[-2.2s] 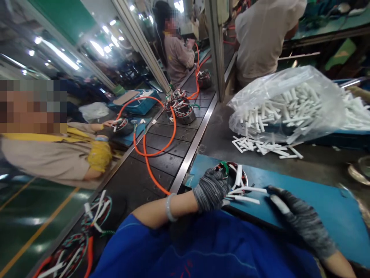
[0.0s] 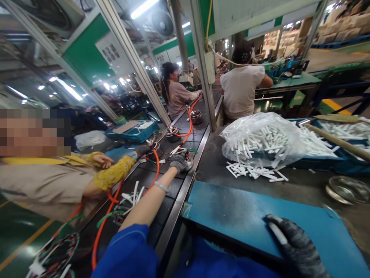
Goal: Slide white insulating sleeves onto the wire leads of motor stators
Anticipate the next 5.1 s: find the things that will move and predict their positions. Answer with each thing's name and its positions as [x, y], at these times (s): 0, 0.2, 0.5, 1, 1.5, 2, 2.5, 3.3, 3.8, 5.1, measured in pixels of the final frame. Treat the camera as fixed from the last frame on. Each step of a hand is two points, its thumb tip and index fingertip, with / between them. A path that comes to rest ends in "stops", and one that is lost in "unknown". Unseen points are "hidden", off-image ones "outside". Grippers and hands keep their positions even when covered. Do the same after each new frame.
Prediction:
motor stator with orange cable: [183, 159] [188, 170] [206, 192] [218, 198] [224, 202] [232, 201] [233, 202] [242, 201] [243, 204] [242, 192]
left hand: [190, 163]/[187, 150] [197, 172]/[193, 155] [228, 203]/[222, 179] [203, 170]/[210, 162] [207, 198]/[214, 181] [228, 203]/[232, 188] [233, 208]/[234, 208] [237, 209]/[233, 213] [247, 208]/[235, 207] [235, 220]/[231, 206]
right hand: [272, 225]/[265, 217] [272, 227]/[266, 218] [271, 224]/[265, 213] [234, 213]/[227, 200] [235, 178]/[231, 186] [249, 199]/[239, 191] [240, 204]/[236, 204] [241, 202]/[237, 203] [251, 199]/[249, 197] [261, 186]/[262, 182]

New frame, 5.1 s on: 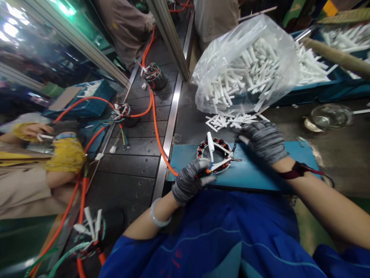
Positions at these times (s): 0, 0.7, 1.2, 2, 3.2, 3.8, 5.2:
motor stator with orange cable: [214, 155] [218, 150] [212, 149] [195, 155] [200, 153] [212, 146] [223, 139]
white insulating sleeve: hidden [243, 160] [243, 149] [223, 158] [227, 158] [228, 157] [231, 153]
left hand: [213, 177]/[209, 165] [222, 167]/[218, 158] [218, 162]/[214, 158] [216, 168]/[216, 160] [219, 165]/[213, 159] [218, 164]/[221, 159] [227, 155]/[217, 163]
right hand: [240, 137]/[241, 132] [235, 163]/[237, 164] [244, 150]/[238, 146] [217, 160]/[225, 164] [229, 125]/[233, 128] unknown

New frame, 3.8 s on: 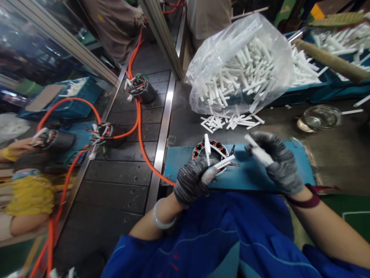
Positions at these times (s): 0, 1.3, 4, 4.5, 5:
motor stator with orange cable: [210, 158] [217, 151] [44, 213] stops
motor stator with orange cable: [142, 89] [142, 89] [125, 108] [130, 140] [185, 163]
left hand: [214, 168]/[218, 162] [224, 158]/[213, 166] [149, 112]/[143, 105] [150, 137]/[145, 133] [204, 168]/[204, 156]

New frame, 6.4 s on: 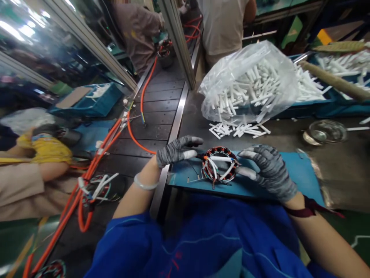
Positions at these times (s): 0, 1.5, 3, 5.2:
motor stator with orange cable: [220, 165] [221, 166] [219, 160] [214, 159]
left hand: [200, 156]/[205, 142] [211, 162]/[216, 162] [220, 176]/[214, 150] [219, 176]/[210, 166]
right hand: [238, 167]/[240, 158] [222, 163]/[218, 160] [244, 162]/[240, 157] [227, 164]/[229, 164]

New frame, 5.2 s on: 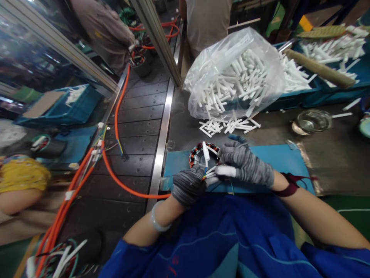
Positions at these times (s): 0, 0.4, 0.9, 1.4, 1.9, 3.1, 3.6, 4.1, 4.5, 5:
motor stator with orange cable: [205, 159] [204, 171] [207, 164] [195, 164] [182, 168] [185, 164] [186, 162] [192, 166] [192, 178] [213, 157]
white insulating sleeve: hidden hidden hidden [239, 145] [232, 151] hidden [213, 166] [220, 163] [219, 164] [220, 161]
left hand: [212, 176]/[203, 166] [214, 181]/[206, 164] [207, 174]/[205, 164] [208, 175]/[205, 164] [209, 175]/[204, 166] [209, 175]/[206, 165] [209, 175]/[206, 165] [209, 175]/[207, 163] [208, 177]/[204, 165] [204, 175]/[214, 167]
right hand: [218, 165]/[221, 163] [237, 129]/[236, 126] unknown

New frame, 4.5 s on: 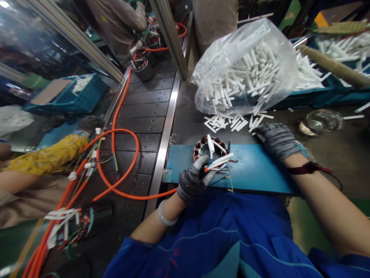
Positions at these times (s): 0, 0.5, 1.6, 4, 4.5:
motor stator with orange cable: [210, 155] [227, 141] [231, 131] [89, 141] [89, 141]
white insulating sleeve: hidden [250, 159] [231, 161] hidden hidden
left hand: [212, 171]/[209, 158] [207, 169]/[218, 162] [213, 168]/[218, 159] [174, 148]/[167, 140] [230, 193]/[210, 194]
right hand: [255, 133]/[254, 132] [247, 161]/[247, 157] [228, 163]/[221, 160] [251, 171]/[244, 165] [251, 169]/[243, 164]

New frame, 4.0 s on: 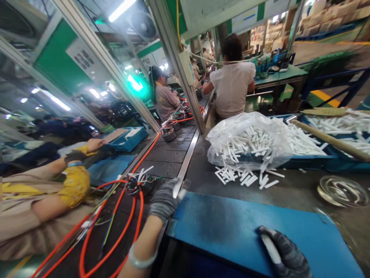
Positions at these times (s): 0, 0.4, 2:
left hand: [186, 195]/[181, 186] [242, 272]/[217, 267] unknown
right hand: [268, 242]/[260, 232] [265, 239]/[256, 230] [261, 235]/[256, 226]

